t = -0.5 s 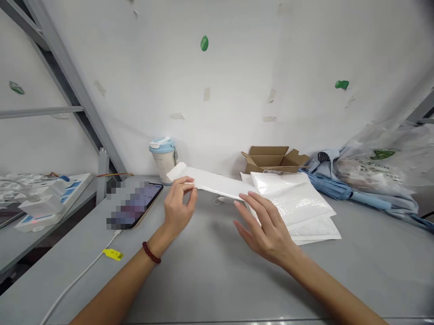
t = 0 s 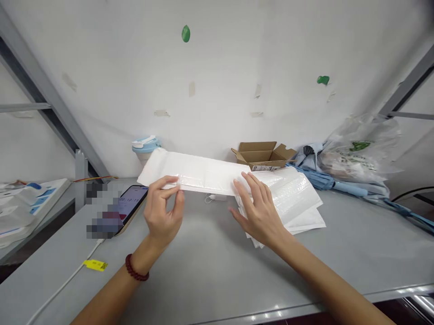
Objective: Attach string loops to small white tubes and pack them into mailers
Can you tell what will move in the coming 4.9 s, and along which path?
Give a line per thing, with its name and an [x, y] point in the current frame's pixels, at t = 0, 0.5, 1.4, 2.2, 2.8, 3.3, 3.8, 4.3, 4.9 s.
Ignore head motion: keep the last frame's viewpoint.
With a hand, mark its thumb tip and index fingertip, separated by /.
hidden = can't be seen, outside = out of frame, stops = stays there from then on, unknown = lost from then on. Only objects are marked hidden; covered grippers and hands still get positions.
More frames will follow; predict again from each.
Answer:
white bubble mailer: [198, 172] [244, 208] [244, 254] [246, 252] [245, 255] [246, 255] [246, 253] stops
small white tube with string loop: [218, 198] [218, 198] [218, 198] [218, 198] [200, 196] [188, 216] [198, 208] [203, 209] hidden
left hand: [182, 193]/[182, 191] [220, 224]/[225, 229] [205, 224]/[201, 229] [199, 203]/[212, 200] [190, 190]/[192, 193] [191, 194]/[190, 201] [193, 195]/[194, 200] [198, 212]/[200, 211] [202, 207]/[201, 208]
right hand: [237, 205]/[234, 184] [237, 229]/[227, 192] [220, 258]/[210, 219] [223, 246]/[210, 223] [223, 244]/[211, 221] stops

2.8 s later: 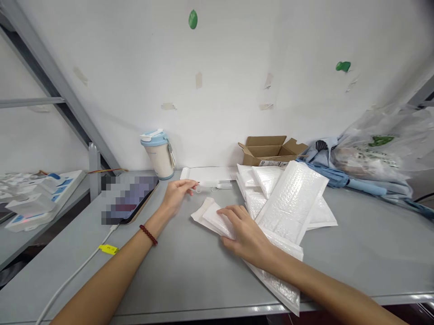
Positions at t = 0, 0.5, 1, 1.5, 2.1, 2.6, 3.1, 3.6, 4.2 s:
white bubble mailer: [251, 247] [251, 248] [251, 246] [251, 246] [251, 246] [251, 247] [252, 245] [256, 248] [257, 226]
small white tube with string loop: [205, 189] [194, 208] [204, 200] [209, 202] hidden hidden hidden hidden hidden
small white tube with string loop: [224, 186] [224, 186] [224, 186] [224, 186] [224, 186] [225, 185] [202, 193] hidden hidden
left hand: [196, 183]/[198, 185] [197, 187]/[196, 193] [199, 188]/[200, 192] [204, 205]/[205, 204] [207, 199]/[207, 200] [216, 187]/[215, 188] [191, 189]/[189, 193] [212, 210]/[209, 218] [212, 181]/[220, 192]
right hand: [229, 236]/[217, 214] [229, 235]/[219, 212] [229, 235]/[219, 212] [228, 235]/[219, 212] [228, 237]/[219, 213] [229, 237]/[218, 214] [231, 234]/[220, 212] [230, 234]/[218, 213] [235, 215]/[227, 196]

